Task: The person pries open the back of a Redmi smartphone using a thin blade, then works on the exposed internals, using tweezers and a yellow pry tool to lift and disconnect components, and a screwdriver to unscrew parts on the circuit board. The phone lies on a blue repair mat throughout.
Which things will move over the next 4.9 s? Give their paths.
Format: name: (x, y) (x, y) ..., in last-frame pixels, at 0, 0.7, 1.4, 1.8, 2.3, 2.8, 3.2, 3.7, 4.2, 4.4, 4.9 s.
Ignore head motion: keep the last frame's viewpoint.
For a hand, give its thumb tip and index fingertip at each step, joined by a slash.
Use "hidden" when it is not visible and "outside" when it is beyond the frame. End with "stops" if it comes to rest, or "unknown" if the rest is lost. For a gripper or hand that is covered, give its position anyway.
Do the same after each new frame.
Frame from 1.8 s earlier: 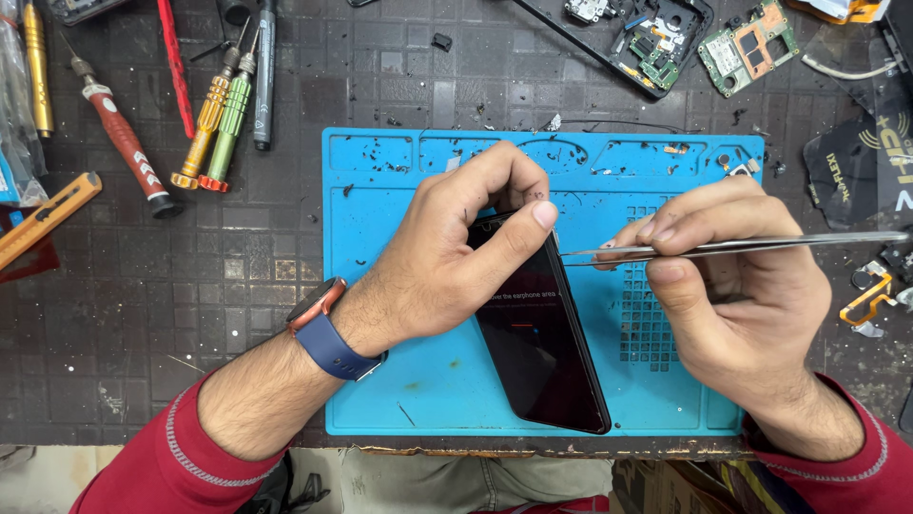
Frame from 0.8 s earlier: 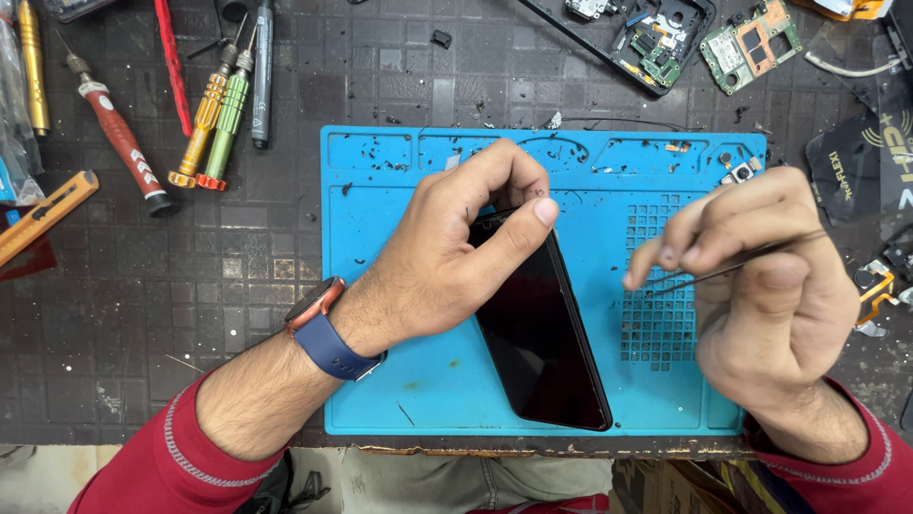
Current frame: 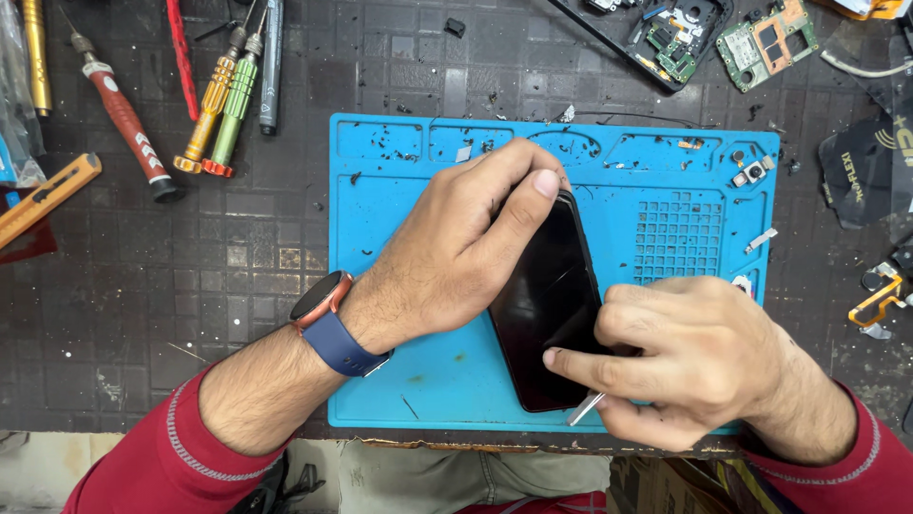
black smartphone with open back: (545, 303) (551, 301) (551, 301) (553, 302) (555, 306) (559, 306) (560, 312) (556, 330) (500, 350) (485, 346) (488, 350)
metal tweezers: (596, 397) (649, 304) (711, 255) (696, 226) (649, 283) (651, 280) hidden hidden hidden (642, 204) hidden
left hand: (547, 177)/(553, 193) (552, 182)/(556, 191) (556, 194)/(558, 193) (557, 198)/(558, 194) (568, 208)/(570, 198) (560, 186)/(577, 197) (578, 210)/(596, 176) (589, 250)/(573, 220) (528, 266)/(521, 212) (495, 270)/(526, 208) (486, 275)/(569, 179)
right hand: (604, 383)/(560, 356) (641, 292)/(608, 266) (671, 244)/(646, 236) (659, 228)/(654, 217) (609, 327)/(628, 306) (609, 311)/(648, 311) (610, 316)/(646, 314) (613, 372)/(616, 333) (622, 258)/(626, 233) (623, 221)/(637, 192) (550, 288)/(561, 222)

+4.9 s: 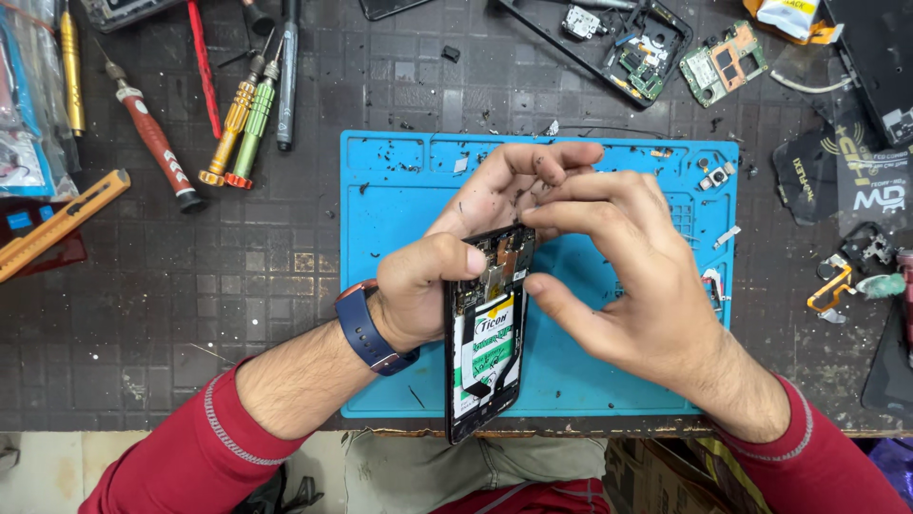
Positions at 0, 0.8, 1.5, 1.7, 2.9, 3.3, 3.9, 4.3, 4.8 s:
black smartphone with open back: (486, 331) (506, 317) (507, 317) (510, 316) (520, 317) (522, 314) (518, 316) (515, 313) (520, 308)
phone motherboard with copper foil: (492, 267) (528, 262) (526, 264) (531, 265) (550, 271) (554, 268) (553, 268) (545, 262) (542, 254)
left hand: (484, 265)/(552, 184) (510, 190)/(573, 217) (515, 190)/(566, 209) (517, 187)/(569, 215) (525, 282)/(576, 236) (542, 231)/(574, 232) (551, 246)/(566, 236) (536, 236)/(550, 224) (519, 221)/(551, 217)
right hand: (539, 280)/(547, 221) (557, 284)/(576, 232) (571, 255)/(582, 242) (574, 248)/(576, 249) (574, 259)/(572, 246) (586, 244)/(572, 236) (588, 250)/(583, 238) (586, 268)/(591, 230) (592, 261)/(591, 226)

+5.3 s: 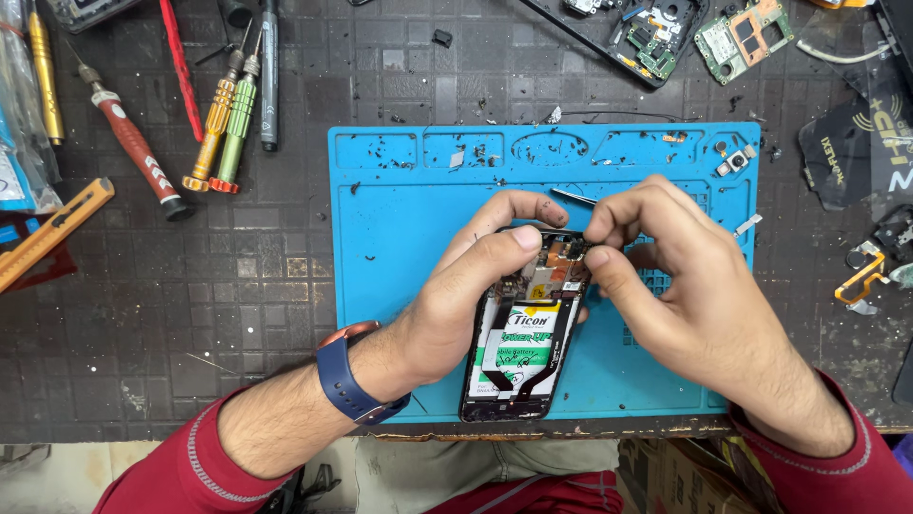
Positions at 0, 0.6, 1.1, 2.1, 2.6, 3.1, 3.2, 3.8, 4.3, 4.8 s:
left hand: (524, 232)/(562, 223) (508, 220)/(565, 225) (511, 215)/(568, 222) (512, 218)/(573, 227) (508, 211)/(571, 227) (509, 216)/(570, 226) (508, 219)/(565, 227) (508, 224)/(565, 226) (506, 227)/(561, 227) (512, 220)/(557, 226)
right hand: (596, 256)/(598, 234) (599, 245)/(599, 254) (603, 252)/(601, 258) (591, 245)/(586, 256) (590, 236)/(587, 255) (593, 269)/(574, 233) (593, 274)/(579, 234) (585, 252)/(585, 251) (577, 251)/(580, 258) (595, 250)/(593, 239)

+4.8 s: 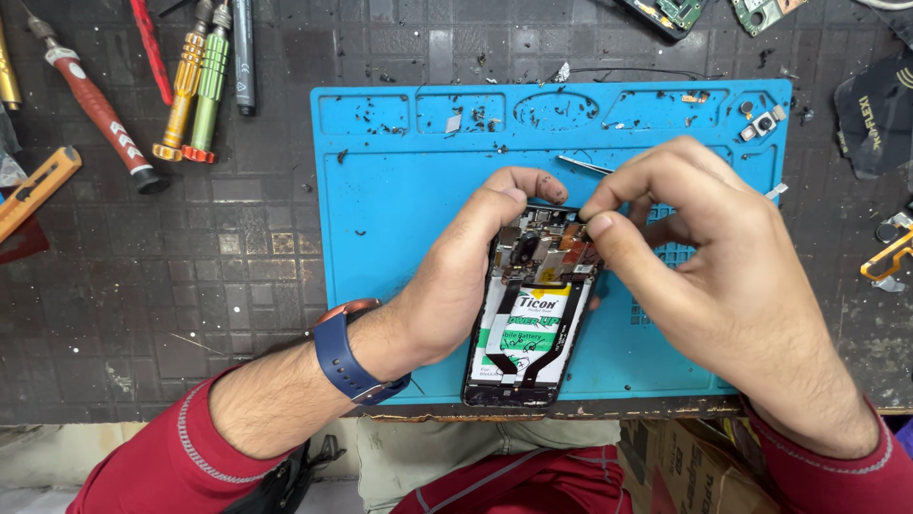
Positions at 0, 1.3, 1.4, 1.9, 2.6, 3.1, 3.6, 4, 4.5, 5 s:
black smartphone with open back: (532, 306) (541, 319) (540, 320) (535, 339) (552, 255) (547, 266) (541, 273) (540, 280) stops
metal tweezers: (589, 167) (589, 167) (589, 167) (589, 167) (589, 167) (589, 167) (589, 167) (674, 154) (753, 162) (719, 145)
phone motherboard with copper foil: (544, 248) (554, 252) (556, 256) (559, 268) (576, 187) (571, 201) (557, 201) (555, 207) stops
left hand: (513, 190)/(562, 197) (557, 260)/(551, 202) (562, 268)/(553, 203) (557, 247)/(553, 189) (590, 242)/(571, 130) (603, 242)/(577, 161) (599, 223)/(567, 191) (597, 229)/(560, 192) (594, 232)/(557, 195) (593, 230)/(553, 191)
right hand: (603, 223)/(601, 211) (599, 268)/(594, 216) (602, 267)/(597, 219) (579, 299)/(582, 232) (613, 188)/(612, 150) (643, 172)/(613, 163) (693, 173)/(699, 128) (701, 194)/(714, 168) (677, 185)/(687, 171) (666, 167)/(642, 174)

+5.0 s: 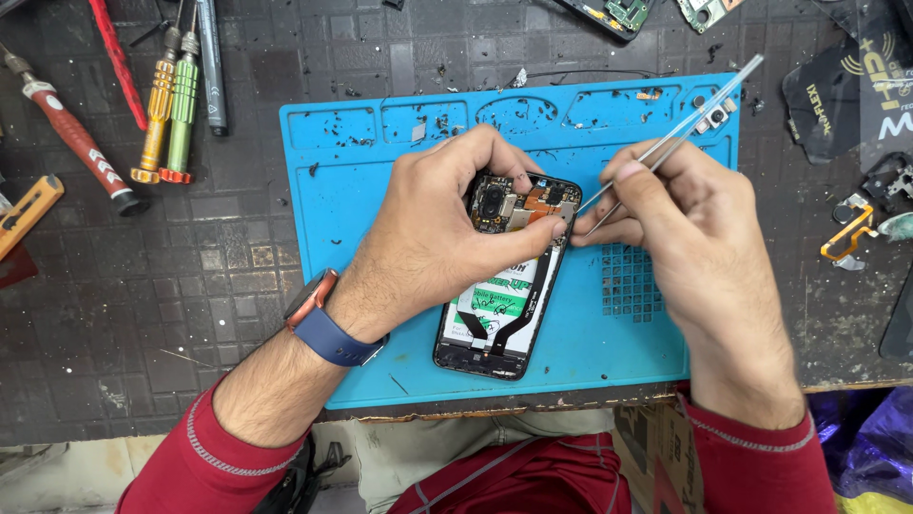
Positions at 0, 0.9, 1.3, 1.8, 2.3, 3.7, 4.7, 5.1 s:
metal tweezers: (668, 138) (636, 124) (608, 143) (675, 133) (695, 151) stops
phone motherboard with copper foil: (515, 208) (514, 215) (518, 221) (514, 218) (514, 220) (531, 225) (537, 220) (538, 220)
left hand: (555, 226)/(516, 190) (551, 238)/(521, 199) (549, 241)/(516, 204) (551, 241)/(517, 204) (546, 226)/(519, 206) (500, 194)/(498, 140) (526, 242)/(553, 216) (525, 237)/(552, 217)
right hand: (623, 161)/(603, 170) (606, 170)/(584, 187) (612, 173)/(596, 215) (639, 174)/(642, 191) (585, 213)/(591, 201) (577, 213)/(585, 192) (583, 218)/(595, 191) (585, 211)/(607, 196)

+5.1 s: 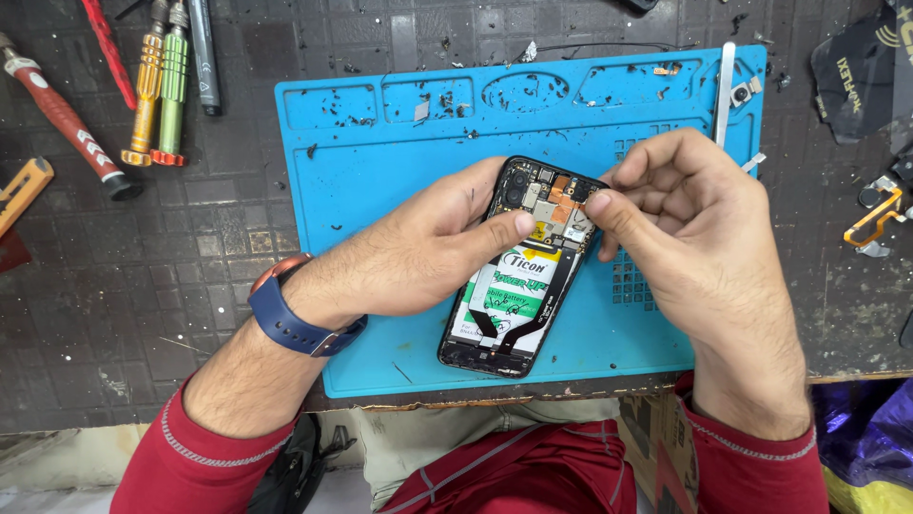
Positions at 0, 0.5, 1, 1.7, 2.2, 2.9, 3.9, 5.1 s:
left hand: (533, 221)/(561, 200) (534, 214)/(565, 194) (536, 213)/(569, 194) (542, 226)/(556, 187) (523, 242)/(558, 179) (495, 218)/(552, 196) (508, 227)/(565, 189) (511, 217)/(566, 193)
right hand: (596, 193)/(619, 177) (594, 192)/(610, 161) (585, 201)/(596, 167) (591, 234)/(600, 200) (584, 242)/(597, 225) (601, 232)/(602, 227) (584, 221)/(599, 163) (598, 225)/(618, 174)

